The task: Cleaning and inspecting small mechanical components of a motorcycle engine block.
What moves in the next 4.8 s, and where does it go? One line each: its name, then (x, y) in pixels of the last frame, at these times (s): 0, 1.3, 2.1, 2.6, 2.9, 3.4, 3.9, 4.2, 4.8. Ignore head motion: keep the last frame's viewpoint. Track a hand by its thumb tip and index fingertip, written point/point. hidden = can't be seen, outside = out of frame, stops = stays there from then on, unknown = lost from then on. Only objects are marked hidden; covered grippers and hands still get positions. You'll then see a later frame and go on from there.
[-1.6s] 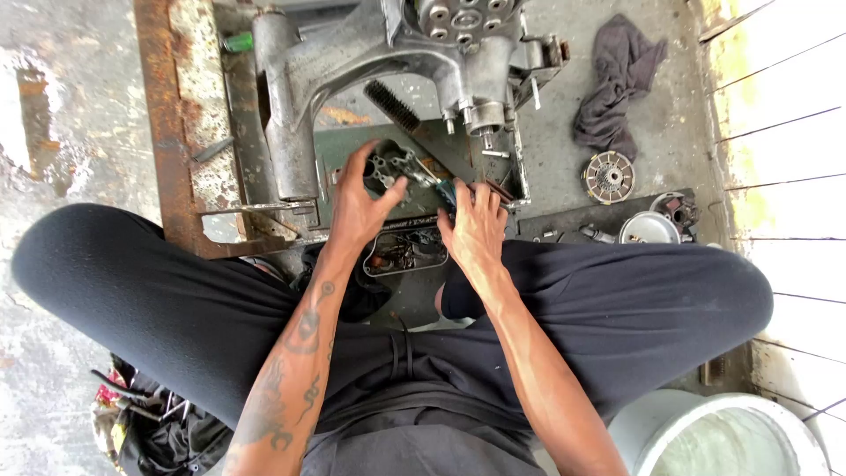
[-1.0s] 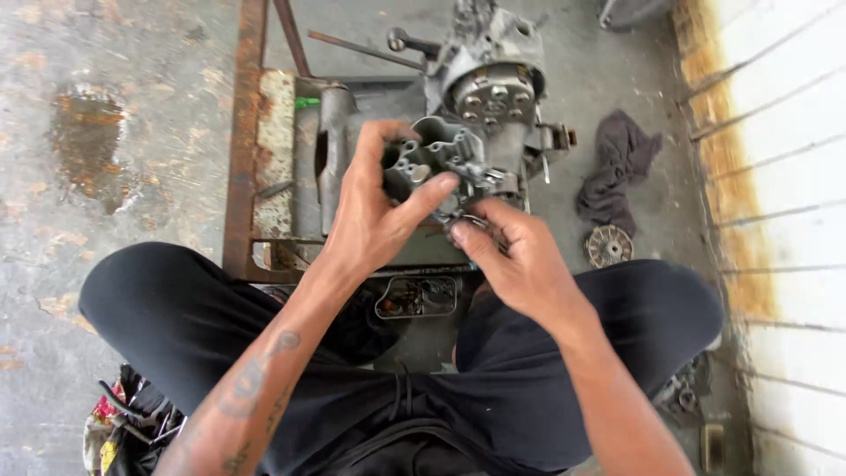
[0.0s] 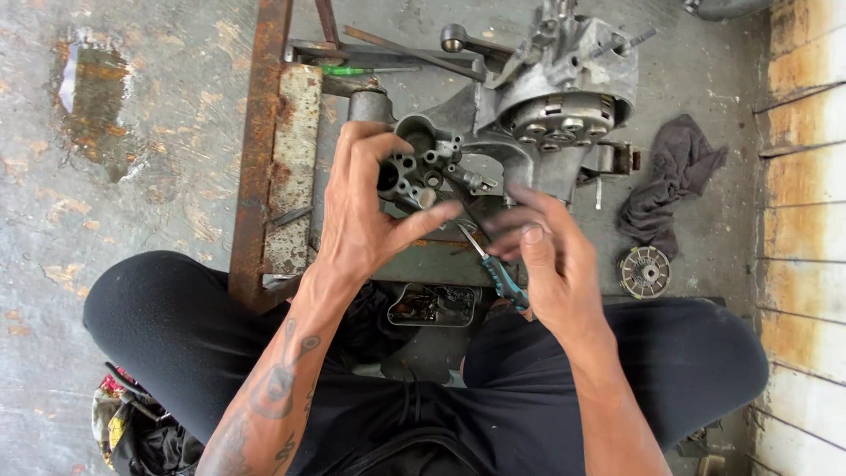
grey carburetor body: (423, 165) (444, 227) (440, 224) (441, 226) (435, 223) (439, 231) (448, 231) (447, 215) (443, 203)
left hand: (458, 210)/(406, 149) (476, 281)/(448, 174) (473, 282)/(442, 171) (471, 284)/(445, 174) (474, 279)/(439, 170) (475, 291)/(448, 179) (481, 287)/(453, 181) (463, 244)/(436, 166) (468, 224)/(432, 154)
right hand: (527, 229)/(508, 190) (524, 237)/(523, 260) (521, 238)/(517, 238) (523, 248)/(526, 258) (529, 240)/(528, 245) (524, 257)/(528, 263) (511, 252)/(515, 254) (520, 275)/(500, 249) (478, 259)/(470, 251)

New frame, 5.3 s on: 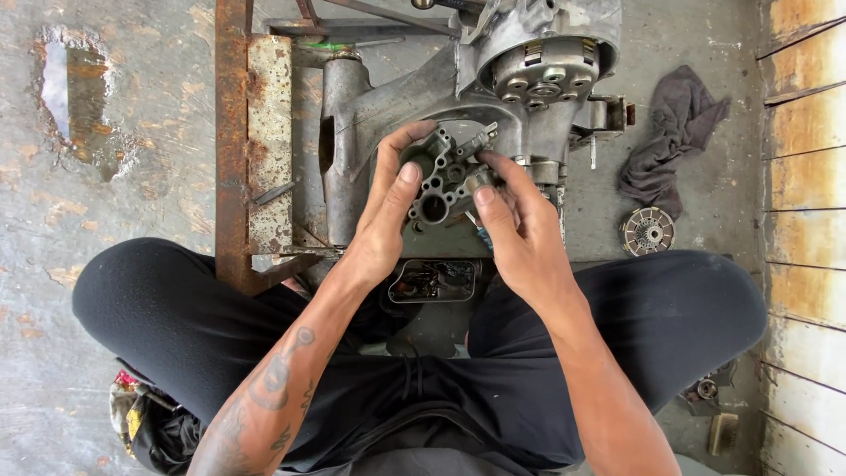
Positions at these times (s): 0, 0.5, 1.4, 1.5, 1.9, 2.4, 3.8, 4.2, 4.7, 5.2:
grey carburetor body: (443, 176) (424, 196) (432, 210) (437, 214) (456, 231) (451, 224) (446, 214) (455, 219) (454, 227) (425, 232)
blue-handled screwdriver: (481, 233) (481, 233) (481, 233) (481, 233) (481, 233) (481, 233) (481, 233) (508, 265) (492, 239) (492, 239)
left hand: (407, 169)/(425, 125) (397, 161)/(426, 150) (406, 161)/(444, 168) (419, 170)/(455, 176) (436, 195)/(458, 202) (433, 195)/(446, 198) (431, 203)/(429, 190) (446, 217)/(442, 200) (448, 238)/(447, 221) (405, 285)/(430, 280)
right hand: (482, 195)/(480, 161) (482, 204)/(474, 209) (463, 212)/(462, 195) (460, 219)/(460, 207) (473, 234)/(483, 229) (466, 225)/(465, 220) (468, 223)/(467, 203) (505, 252)/(506, 240) (479, 278)/(482, 266) (468, 303)/(466, 300)

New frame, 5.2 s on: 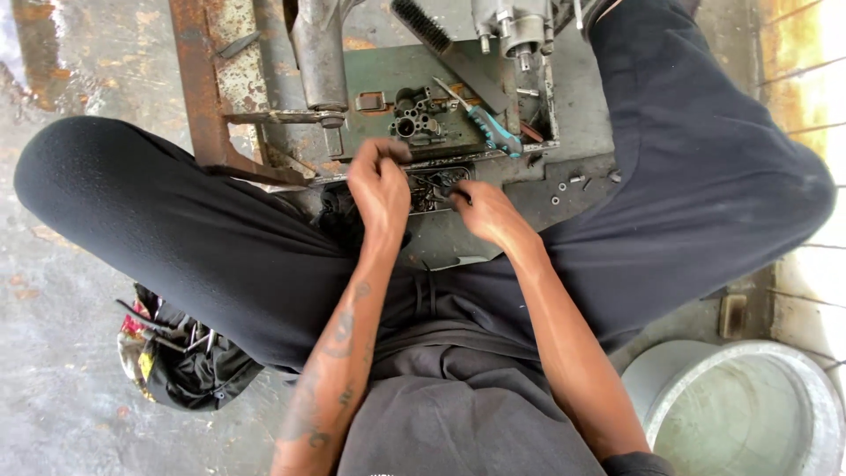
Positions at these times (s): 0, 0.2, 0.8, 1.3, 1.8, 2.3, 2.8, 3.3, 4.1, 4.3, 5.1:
small silver carburetor cover: hidden hidden hidden hidden hidden (403, 196) (400, 191) (368, 203) (367, 204) (368, 203) (384, 201)
left hand: (384, 165)/(409, 154) (397, 211)/(410, 205) (391, 201)/(399, 198) (392, 201)/(395, 198) (400, 192)/(400, 186) (413, 195)/(412, 201) (400, 199)/(396, 196) (367, 206)/(369, 208) (367, 206)/(368, 207) (367, 206)/(369, 208) (379, 197)/(381, 206)
right hand: (455, 198)/(454, 200) (451, 202)/(449, 198) (449, 194)/(449, 196) (446, 208)/(452, 216) (428, 189)/(442, 186) (423, 172)/(446, 177) (440, 194)/(443, 195) (415, 217)/(416, 211) (413, 227)/(415, 221) (419, 223)/(420, 219) (417, 204)/(416, 206)

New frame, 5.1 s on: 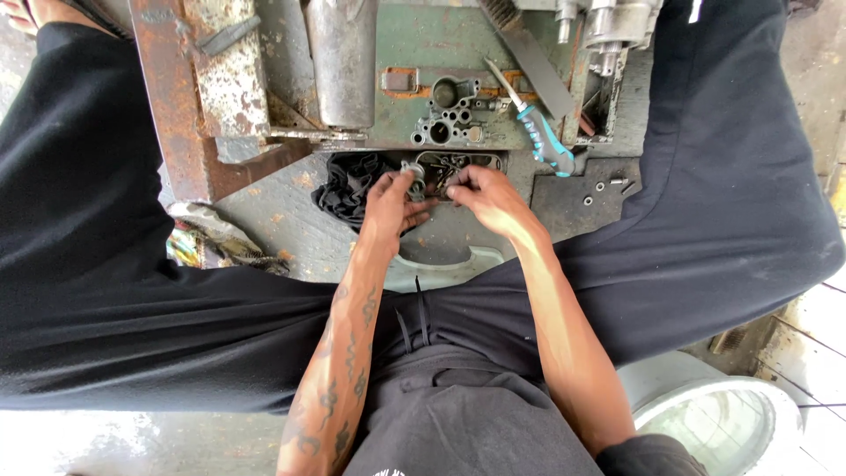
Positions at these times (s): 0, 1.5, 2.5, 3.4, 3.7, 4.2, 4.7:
small silver carburetor cover: (414, 177) outside outside outside outside outside outside
small round mesh filter: (443, 193) outside outside outside outside outside outside
left hand: (408, 172)/(409, 181) outside outside outside outside outside outside
right hand: (454, 192)/(451, 189) outside outside outside outside outside outside

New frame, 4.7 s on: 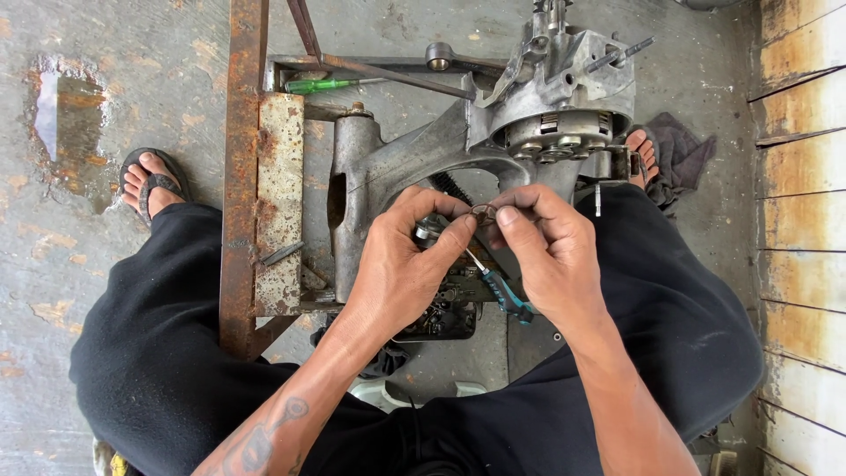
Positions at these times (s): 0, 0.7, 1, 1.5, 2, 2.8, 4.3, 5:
small silver carburetor cover: (428, 229) (425, 229) (255, 183) (189, 221) (275, 226) (344, 200) (373, 209) (369, 207)
small round mesh filter: (484, 216) (474, 213) (320, 146) (246, 185) (339, 190) (404, 166) (419, 186) (420, 182)
small grey cutter blade: (280, 254) (280, 254) (257, 259) (225, 265) (275, 237) (421, 154) hidden hidden
left hand: (465, 218)/(469, 223) (460, 215)/(467, 220) (309, 158)/(314, 156) (233, 195)/(239, 191) (324, 201)/(332, 199) (393, 174)/(400, 173) (419, 197)/(421, 197) (410, 189)/(418, 186)
right hand: (502, 212)/(493, 210) (486, 216)/(479, 204) (473, 219)/(466, 201) (309, 251)/(284, 233) (378, 193)/(372, 181) (466, 182)/(453, 158) (430, 194)/(426, 184) (431, 192)/(424, 187)

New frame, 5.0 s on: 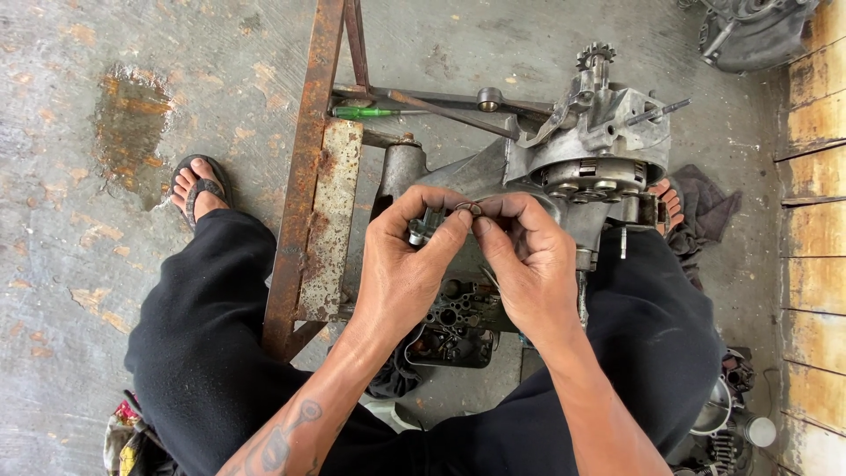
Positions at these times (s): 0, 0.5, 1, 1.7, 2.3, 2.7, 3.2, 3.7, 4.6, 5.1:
small silver carburetor cover: (422, 230) (424, 233) (420, 263) (438, 262) (443, 262) (441, 259) stops
small round mesh filter: (469, 212) (471, 216) (468, 246) (489, 245) (492, 246) (489, 243) (482, 240) (490, 238) stops
small grey cutter blade: hidden (490, 210) (498, 241) (502, 248) (503, 245) (497, 242) (491, 250) (502, 242) stops
left hand: (460, 217)/(468, 215) (461, 219)/(471, 217) (461, 254)/(469, 252) (483, 251)/(491, 249) (482, 254)/(494, 255) (481, 253)/(493, 251) (473, 245)/(486, 243) (475, 242)/(487, 245) (476, 238)/(487, 237) (483, 243)/(493, 241)
right hand: (477, 221)/(471, 216) (492, 224)/(487, 199) (502, 258)/(503, 247) (504, 253)/(512, 255) (504, 248)/(513, 253) (499, 245)/(507, 245) (494, 256)/(493, 251) (507, 245)/(512, 243) (514, 245)/(517, 245) (507, 241)/(510, 239)

